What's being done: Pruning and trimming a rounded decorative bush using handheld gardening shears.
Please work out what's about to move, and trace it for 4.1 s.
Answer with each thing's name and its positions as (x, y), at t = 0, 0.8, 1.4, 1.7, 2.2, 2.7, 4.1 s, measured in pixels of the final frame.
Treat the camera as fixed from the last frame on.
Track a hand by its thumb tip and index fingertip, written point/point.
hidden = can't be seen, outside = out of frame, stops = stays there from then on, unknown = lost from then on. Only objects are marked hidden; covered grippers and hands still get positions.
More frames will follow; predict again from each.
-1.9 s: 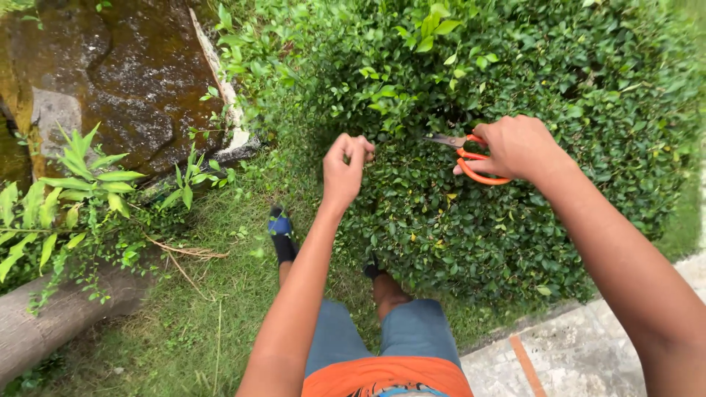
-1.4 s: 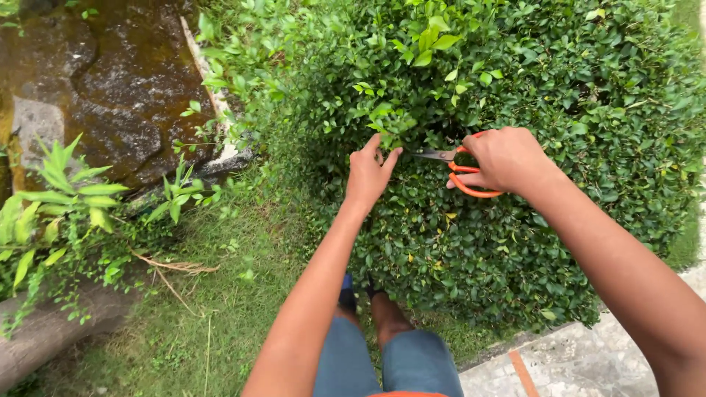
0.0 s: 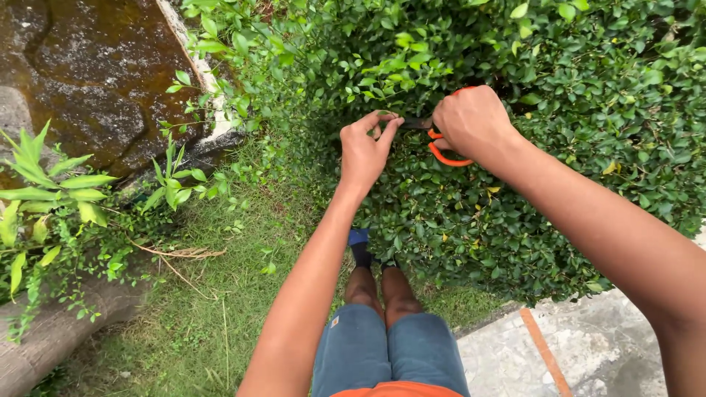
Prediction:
orange-handled gardening shears: (435, 129) (473, 150) (581, 142) (596, 103) (556, 74) (528, 90) (564, 59)
left hand: (398, 120)/(394, 117) (374, 138)/(374, 134) (470, 117)/(469, 121) (513, 81)/(497, 69) (495, 74)/(483, 69) (498, 71)/(485, 73) (521, 54)/(490, 75)
right hand: (442, 149)/(462, 127) (456, 181)/(505, 147) (562, 177)/(614, 144) (587, 131)/(623, 89) (558, 109)/(592, 57) (541, 88)/(564, 84) (562, 90)/(598, 46)

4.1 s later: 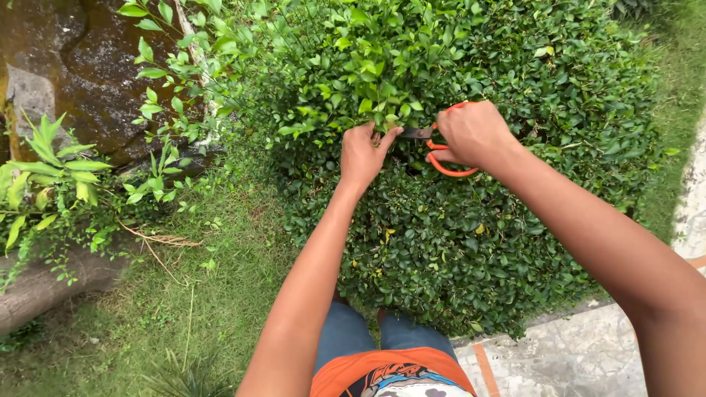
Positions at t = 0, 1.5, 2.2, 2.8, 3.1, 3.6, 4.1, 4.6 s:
orange-handled gardening shears: (435, 137) (456, 141) (433, 142) (461, 145) (467, 144) (444, 139) (448, 146) (476, 141)
left hand: (400, 129)/(382, 139) (411, 118)/(402, 111) (399, 125)/(397, 122) (398, 108)/(397, 105) (419, 113)/(411, 103) (411, 120)/(405, 116) (402, 106)/(394, 93) (424, 103)/(417, 95)
right hand: (432, 160)/(459, 132) (445, 168)/(488, 142) (435, 155)/(460, 144) (450, 181)/(494, 150) (457, 179)/(502, 149) (437, 175)/(480, 144) (438, 176)/(477, 149) (466, 166)/(505, 147)

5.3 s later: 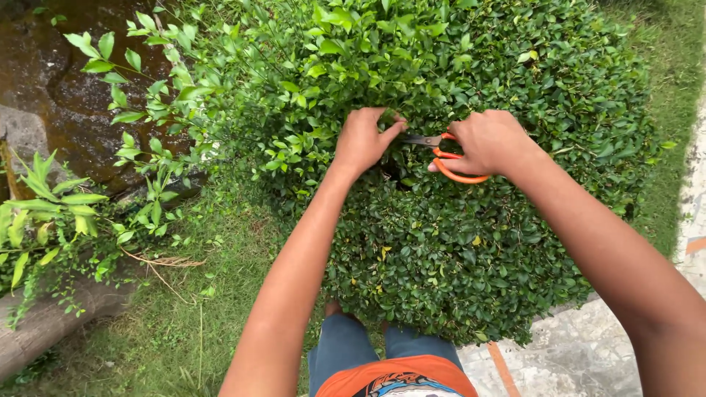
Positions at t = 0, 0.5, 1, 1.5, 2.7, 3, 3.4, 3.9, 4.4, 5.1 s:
orange-handled gardening shears: (440, 146) (431, 149) (459, 201) (416, 282) (250, 389) (251, 383) (281, 364) (361, 289) (382, 227) (359, 190)
bunch of leafy green sprigs: (397, 114) (397, 119) (404, 135) (399, 218) (204, 338) hidden hidden hidden hidden hidden
left hand: (403, 125)/(395, 119) (409, 135)/(401, 130) (408, 174)/(404, 164) (392, 260)/(385, 241) (220, 368)/(236, 357) (226, 365)/(217, 353) (246, 351)/(247, 336) (298, 283)/(298, 276) (320, 209)/(314, 202) (295, 181)/(291, 180)
right hand: (431, 172)/(473, 147) (426, 168)/(466, 150) (444, 206)/(472, 212) (403, 279)/(396, 271) (231, 390)/(249, 391) (235, 386)/(254, 387) (266, 370)/(279, 366) (344, 296)/(364, 285) (370, 242)/(398, 232) (355, 208)/(369, 179)

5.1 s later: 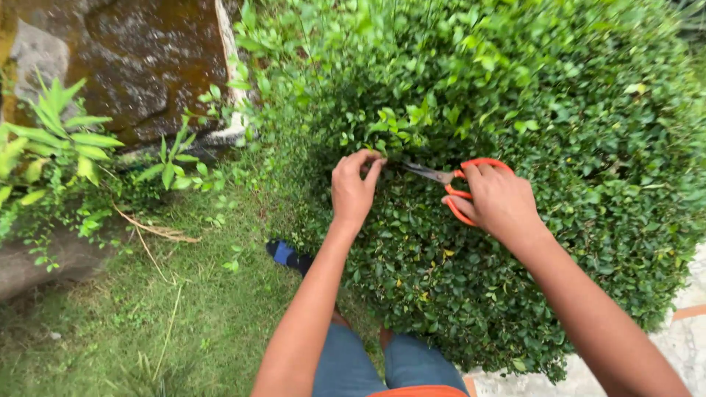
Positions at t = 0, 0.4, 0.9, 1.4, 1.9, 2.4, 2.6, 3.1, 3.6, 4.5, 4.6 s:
orange-handled gardening shears: (455, 182) (433, 174) (425, 164) (415, 169) (425, 185) (481, 197) (514, 198) (511, 186) (485, 174) (487, 183) (490, 184)
small bunch of leaf clippings: hidden hidden hidden hidden (363, 165) (391, 186) (414, 182) (440, 171) (415, 171) (399, 168) (397, 168)
left hand: (382, 160)/(376, 158) (371, 166)/(367, 163) (369, 164)/(363, 160) (372, 168)/(368, 164) (359, 167)/(355, 165) (411, 179)/(399, 181) (443, 187)/(427, 171) (449, 170)/(439, 160) (427, 173)/(429, 162) (401, 167)/(398, 162) (397, 167)/(397, 167)
right hand: (446, 200)/(468, 173) (434, 193)/(451, 165) (425, 181)/(443, 158) (427, 175)/(439, 177) (417, 214)/(446, 175) (474, 222)/(501, 187) (503, 228)/(537, 190) (503, 214)/(541, 182) (488, 198)/(511, 164) (484, 212)/(516, 174) (489, 211)/(518, 174)

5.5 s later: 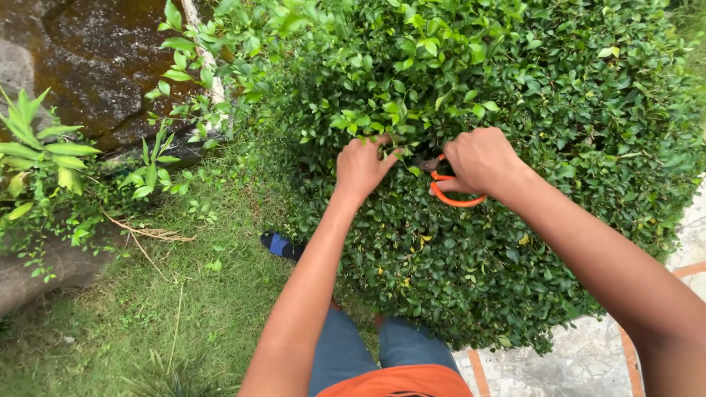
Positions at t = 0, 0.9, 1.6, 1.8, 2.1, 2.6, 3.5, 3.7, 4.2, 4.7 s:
orange-handled gardening shears: (439, 169) (426, 169) (442, 164) (440, 157) (427, 155) (421, 155) (431, 160) (429, 164) (424, 148) (423, 148)
small bunch of leaf clippings: (386, 152) (377, 157) (354, 168) (365, 163) (362, 166) (367, 165) (352, 169) stops
left hand: (401, 152)/(391, 139) (392, 159)/(384, 150) (370, 160)/(368, 168) (387, 156)/(379, 163) (377, 160)/(373, 161) (384, 160)/(380, 163) (368, 163)/(368, 170) stops
right hand: (437, 191)/(470, 166) (429, 190)/(453, 165) (434, 194)/(478, 167) (430, 188)/(470, 156) (436, 184)/(451, 144) (433, 175)/(444, 144) (424, 191)/(468, 160) (409, 174)/(442, 177) (397, 146)/(430, 173) (399, 155)/(437, 166)

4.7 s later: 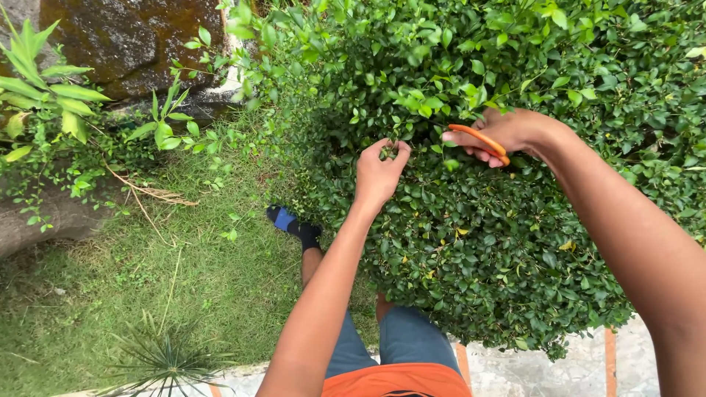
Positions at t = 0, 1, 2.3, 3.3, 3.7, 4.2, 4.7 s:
orange-handled gardening shears: (472, 136) (485, 142) (501, 147) (504, 158) (496, 157) (506, 191) (498, 213)
small bunch of leaf clippings: (388, 152) (393, 155) (411, 145) (420, 159) (426, 171) (421, 190) (407, 177)
left hand: (406, 146)/(402, 156) (401, 147)/(404, 153) (429, 134)/(432, 140) (438, 148)/(439, 156) (444, 164)/(444, 168) (413, 165)/(422, 174) (423, 170)/(426, 174)
right hand: (445, 141)/(483, 158) (457, 135)/(482, 170) (490, 135)/(496, 177) (489, 149)/(492, 186) (475, 153)/(495, 178) (489, 196)/(501, 215) (482, 219)/(507, 233)

